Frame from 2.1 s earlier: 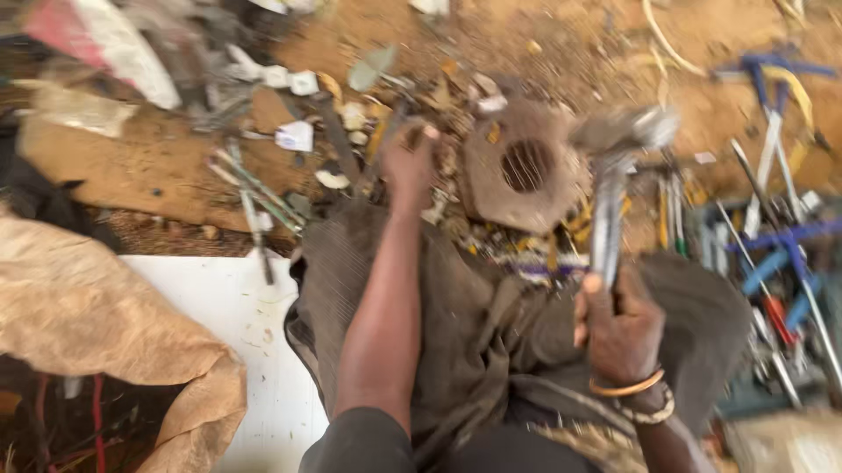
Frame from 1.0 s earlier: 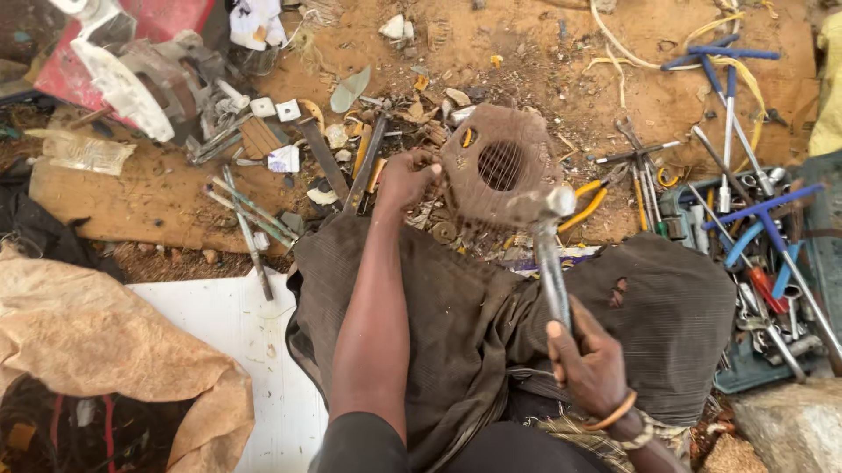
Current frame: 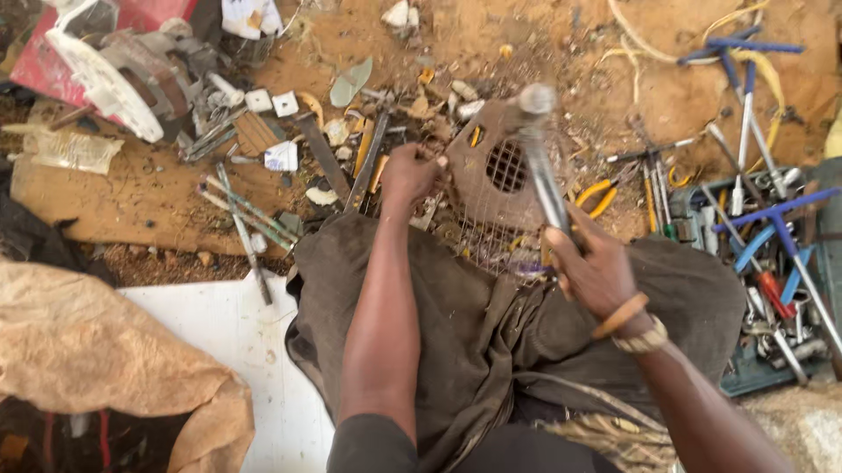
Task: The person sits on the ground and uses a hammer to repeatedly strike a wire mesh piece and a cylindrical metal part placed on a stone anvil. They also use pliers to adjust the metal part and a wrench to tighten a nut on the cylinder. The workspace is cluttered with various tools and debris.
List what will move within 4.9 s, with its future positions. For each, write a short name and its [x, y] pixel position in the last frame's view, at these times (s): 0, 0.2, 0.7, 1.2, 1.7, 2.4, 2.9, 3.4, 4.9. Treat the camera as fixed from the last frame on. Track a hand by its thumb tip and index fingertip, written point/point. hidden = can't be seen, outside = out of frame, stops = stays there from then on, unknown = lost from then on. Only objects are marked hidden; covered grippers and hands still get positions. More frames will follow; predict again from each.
steel-handled hammer: [543, 177] [620, 180] [609, 210] [622, 209] [622, 209] [596, 218] [619, 246] [572, 235] [583, 288]
rusty wire mesh piece: [489, 204] [494, 187] [504, 200] [559, 184] [529, 196] [489, 156] [491, 173] [495, 171] [501, 157]
left hand: [443, 163]/[436, 165] [439, 147]/[431, 147] [454, 173]/[447, 158] [614, 264]/[596, 228] [476, 194]/[453, 170] [449, 189]/[418, 168] [457, 200]/[423, 164] [461, 207]/[424, 191] [453, 187]/[421, 157]
right hand: [551, 235]/[564, 203] [612, 239]/[631, 203] [585, 222]/[591, 221] [641, 221]/[590, 205] [595, 222]/[584, 210] [568, 238]/[577, 239] [600, 268]/[613, 246] [553, 283]/[567, 246] [580, 326]/[579, 297]

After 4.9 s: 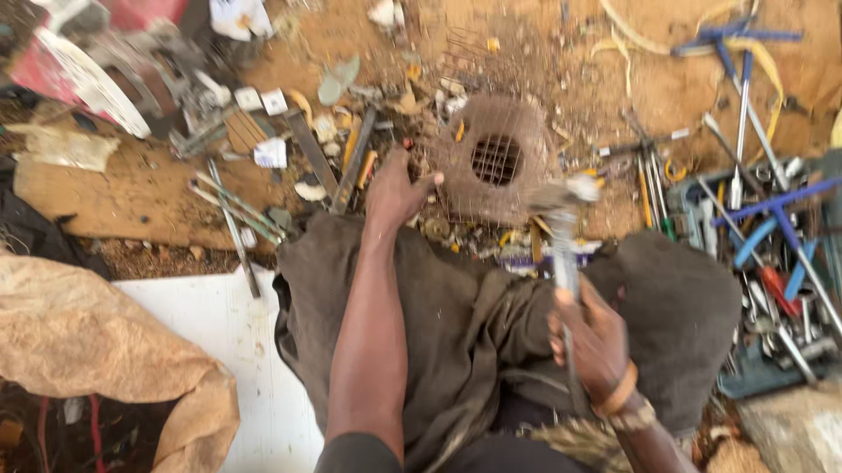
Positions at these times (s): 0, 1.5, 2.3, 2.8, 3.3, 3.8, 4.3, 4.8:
steel-handled hammer: [564, 263] [554, 251] [581, 240] [511, 249] [532, 263] [656, 223] [607, 173] [664, 129]
rusty wire mesh piece: [484, 138] [472, 138] [475, 123] [462, 123] [469, 132] [475, 187] [477, 190] [463, 192]
left hand: [437, 169]/[407, 141] [433, 186]/[403, 165] [442, 169]/[407, 155] [437, 172]/[409, 166] [417, 175]/[385, 163] [424, 182]/[394, 155] [432, 187]/[409, 158] [409, 184]/[386, 154]
right hand: [562, 300]/[563, 273] [557, 312]/[556, 283] [561, 288]/[557, 279] [519, 282]/[520, 258] [535, 303]/[536, 280] [626, 281]/[629, 249] [588, 235]/[591, 214] [642, 201]/[630, 196]

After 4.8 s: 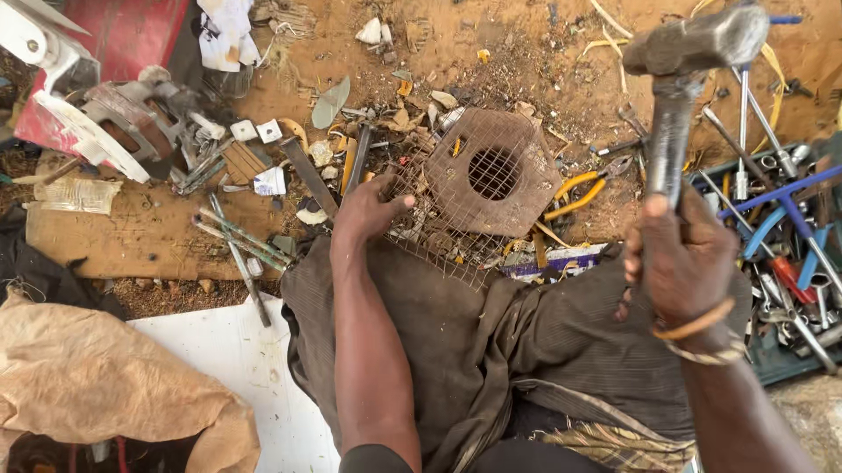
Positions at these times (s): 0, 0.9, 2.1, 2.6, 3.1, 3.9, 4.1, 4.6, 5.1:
steel-handled hammer: [668, 145] [611, 127] [573, 287] [612, 215] [623, 203] stops
rusty wire mesh piece: [467, 204] [478, 192] [477, 180] [509, 116] [539, 208] [503, 143] [508, 145] [497, 169] [474, 215]
left hand: [413, 200]/[388, 171] [423, 187]/[399, 162] [430, 179]/[400, 160] [448, 207]/[450, 186] [558, 272]/[560, 255] [456, 130]/[469, 94] [453, 98]/[470, 88] [449, 133]/[458, 120] [431, 243]/[434, 216]
right hand: [649, 209]/[636, 203] [606, 202]/[602, 184] [578, 294]/[561, 287] [584, 207]/[581, 206] [584, 206]/[609, 171] [539, 186]/[547, 99] [531, 189]/[542, 88] [547, 150]/[530, 118] [484, 283]/[476, 246]

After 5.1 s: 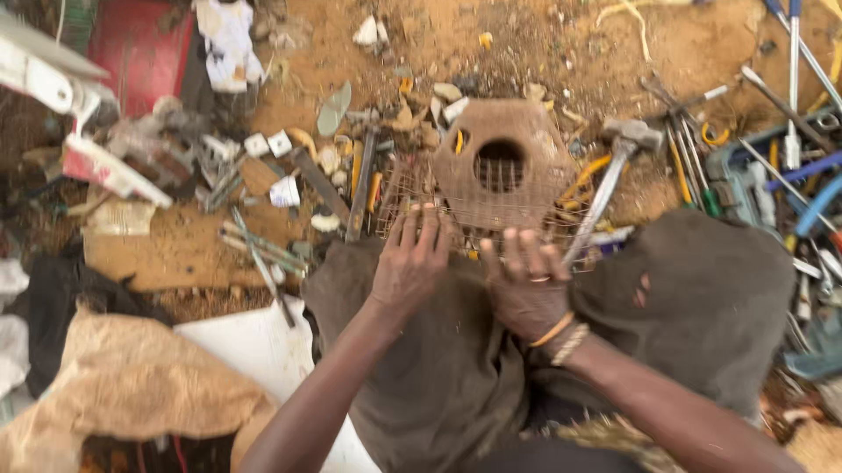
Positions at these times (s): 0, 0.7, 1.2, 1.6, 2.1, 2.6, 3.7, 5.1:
steel-handled hammer: [605, 188] [605, 188] [605, 188] [605, 188] [605, 188] [605, 188] [647, 189] [532, 274]
rusty wire mesh piece: [480, 210] [469, 236] [489, 197] [504, 188] [494, 181] [488, 176] [474, 157] [442, 129]
left hand: [437, 243]/[438, 216] [432, 225]/[422, 189] [401, 222]/[396, 229] [474, 227]/[451, 215] [454, 200]/[418, 185] [456, 198]/[427, 194] [433, 184]/[405, 178] [416, 162]/[387, 158]
right hand: [498, 278]/[484, 242] [518, 259]/[543, 213] [582, 213]/[658, 173] [548, 175]/[580, 149] [540, 129]/[577, 89] [473, 119]/[535, 84] [612, 216]/[609, 205] [543, 294]/[560, 258]

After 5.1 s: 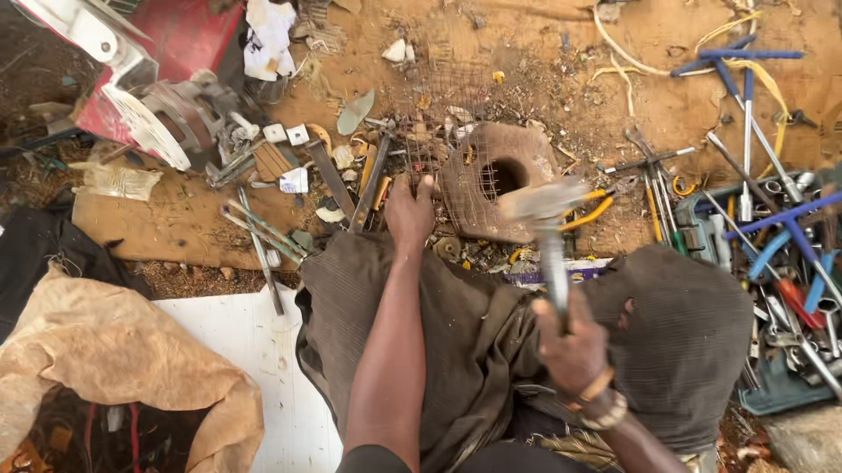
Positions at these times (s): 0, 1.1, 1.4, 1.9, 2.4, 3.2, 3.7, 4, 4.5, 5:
steel-handled hammer: [553, 256] [569, 173] [637, 161] [572, 180] [552, 167] [518, 182] [529, 182] [503, 232] [530, 254] [563, 223]
rusty wire mesh piece: [454, 151] [479, 201] [472, 201] [483, 178] [464, 153] [454, 140] [430, 134] [424, 137] [459, 182] [480, 194]
left hand: [427, 177]/[398, 170] [434, 200]/[416, 184] [423, 203]/[406, 189] [436, 185]/[418, 172] [426, 177]/[410, 174] [431, 168]/[406, 168] [413, 162]/[398, 163] [406, 175]/[382, 173] [424, 192]/[412, 179] [440, 200]/[414, 188]
right hand: [538, 305]/[555, 274] [565, 208]/[579, 189] [605, 211]/[621, 185] [561, 211]/[575, 193] [550, 204]/[556, 189] [526, 220]/[540, 196] [532, 226]/[541, 203] [510, 268]/[528, 238] [533, 293]/[549, 258] [559, 276]/[567, 246]

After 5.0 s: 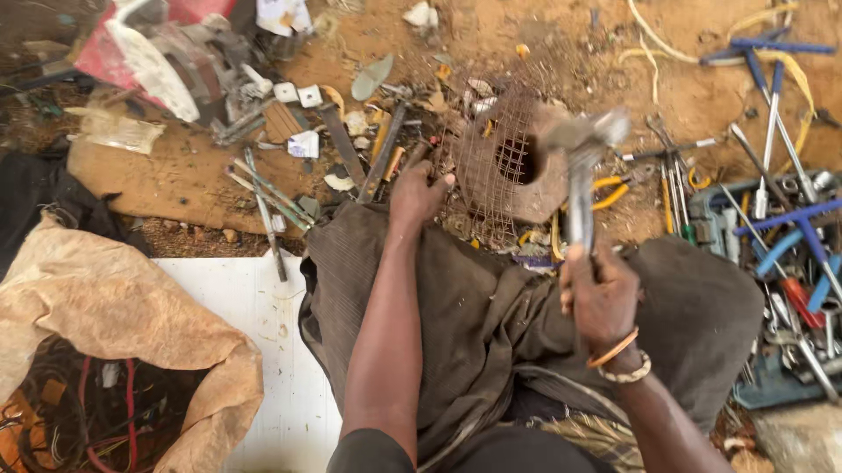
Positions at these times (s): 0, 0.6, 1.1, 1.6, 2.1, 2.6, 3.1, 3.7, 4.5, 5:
steel-handled hammer: [580, 204] [631, 184] [606, 205] stops
rusty wire mesh piece: [493, 171] [487, 167] [564, 168] [557, 196] [566, 185] [552, 180] [587, 162] [537, 154] [522, 156] [527, 166]
left hand: [453, 173]/[426, 160] [447, 160]/[435, 144] [492, 169]/[488, 157] [569, 159]/[551, 135] [571, 158]/[556, 125] [569, 159]/[558, 134] [509, 238]/[492, 158] [526, 230]/[503, 154] [455, 157]/[446, 157] [523, 199]/[469, 160]
right hand: [572, 257]/[581, 228] [634, 200]/[622, 199] [672, 174]/[632, 168] [650, 177]/[627, 172] [681, 167]/[637, 137] [636, 180]/[637, 130] [654, 144]/[643, 97] [550, 123]/[580, 72] [474, 165]/[511, 122] [625, 182]/[608, 151]

